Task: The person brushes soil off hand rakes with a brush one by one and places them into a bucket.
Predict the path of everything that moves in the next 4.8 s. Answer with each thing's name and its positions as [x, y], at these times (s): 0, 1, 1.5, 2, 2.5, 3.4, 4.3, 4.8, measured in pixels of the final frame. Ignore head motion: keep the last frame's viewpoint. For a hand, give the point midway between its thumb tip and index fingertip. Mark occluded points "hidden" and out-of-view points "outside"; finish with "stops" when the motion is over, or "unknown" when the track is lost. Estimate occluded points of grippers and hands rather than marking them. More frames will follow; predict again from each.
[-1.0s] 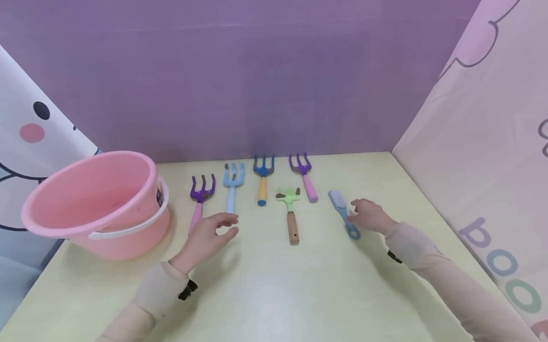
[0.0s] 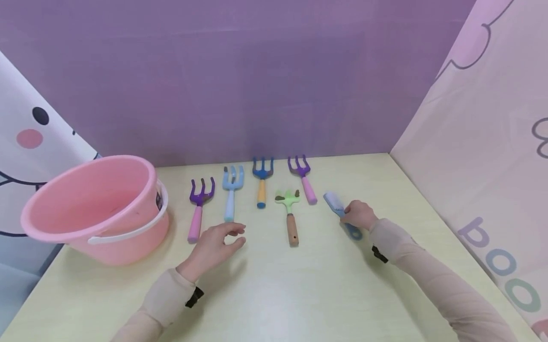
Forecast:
blue cleaning brush: [342, 215] [342, 212] [343, 207] [341, 206] [338, 203] [334, 201] [327, 204] [323, 204]
left hand: [244, 234] [242, 238] [242, 239] [240, 240] [234, 236] [197, 205] [199, 221] [195, 215]
right hand: [343, 218] [342, 219] [339, 215] [337, 209] [335, 205] [331, 204] [323, 206] [319, 206]

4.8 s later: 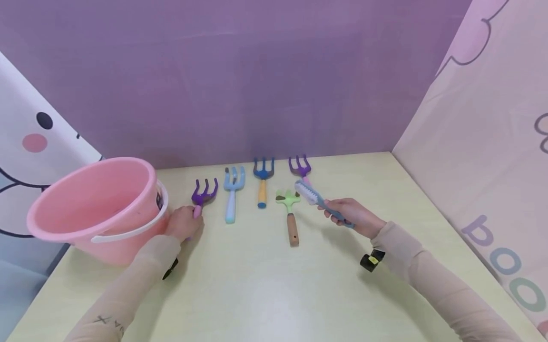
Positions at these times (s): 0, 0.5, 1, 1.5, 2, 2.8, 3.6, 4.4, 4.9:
blue cleaning brush: [323, 203] [322, 203] [318, 202] [314, 201] [310, 202] [294, 200] [288, 202] [292, 200] [283, 201]
purple hand rake with pink handle: [199, 207] [199, 201] [212, 200] [226, 206] [237, 209] [248, 210] stops
left hand: [197, 215] [198, 209] [209, 206] [221, 213] [234, 217] [244, 218] stops
right hand: [319, 205] [319, 206] [318, 206] [315, 207] [313, 210] [300, 206] [294, 206] [298, 205] [289, 206]

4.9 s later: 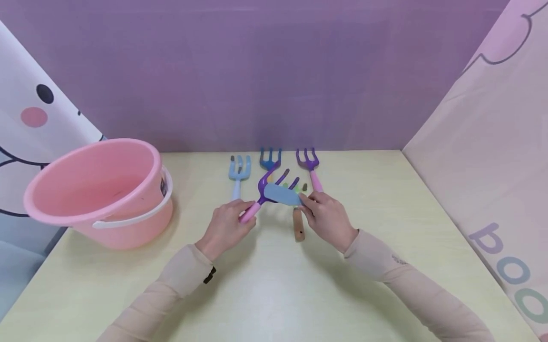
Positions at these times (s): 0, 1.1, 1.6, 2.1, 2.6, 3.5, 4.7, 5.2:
blue cleaning brush: [292, 198] [299, 201] [299, 200] [292, 194] [291, 193] [292, 199] [300, 192] [303, 183]
right hand: [298, 202] [305, 205] [305, 204] [299, 198] [297, 197] [297, 203] [305, 197] [309, 187]

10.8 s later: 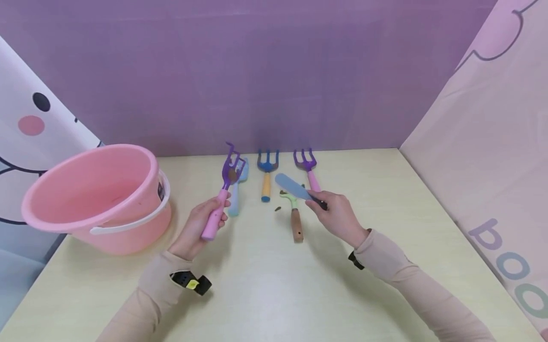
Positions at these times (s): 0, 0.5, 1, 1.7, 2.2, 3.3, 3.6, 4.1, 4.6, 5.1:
blue cleaning brush: [301, 192] [289, 189] [271, 187] [276, 192] [279, 193] [284, 199] [282, 195] [278, 192] stops
purple hand rake with pink handle: [224, 190] [238, 197] [249, 196] [251, 197] [248, 197] [248, 199] stops
left hand: [223, 198] [235, 204] [245, 203] [246, 205] [244, 206] [244, 207] [247, 207] [246, 207] [245, 208] [247, 211]
right hand: [305, 198] [293, 196] [275, 194] [280, 199] [283, 201] [289, 205] [286, 203] [281, 200] stops

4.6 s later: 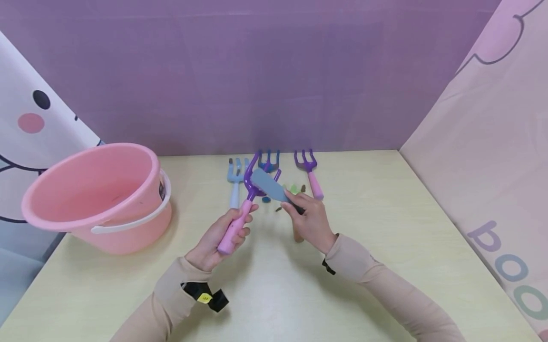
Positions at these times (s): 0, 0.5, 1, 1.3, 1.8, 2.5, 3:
blue cleaning brush: [277, 191] [276, 191] [275, 189] [275, 188] [278, 187] [283, 182] [292, 177]
right hand: [281, 199] [281, 199] [278, 197] [277, 196] [280, 193] [286, 190] [294, 185]

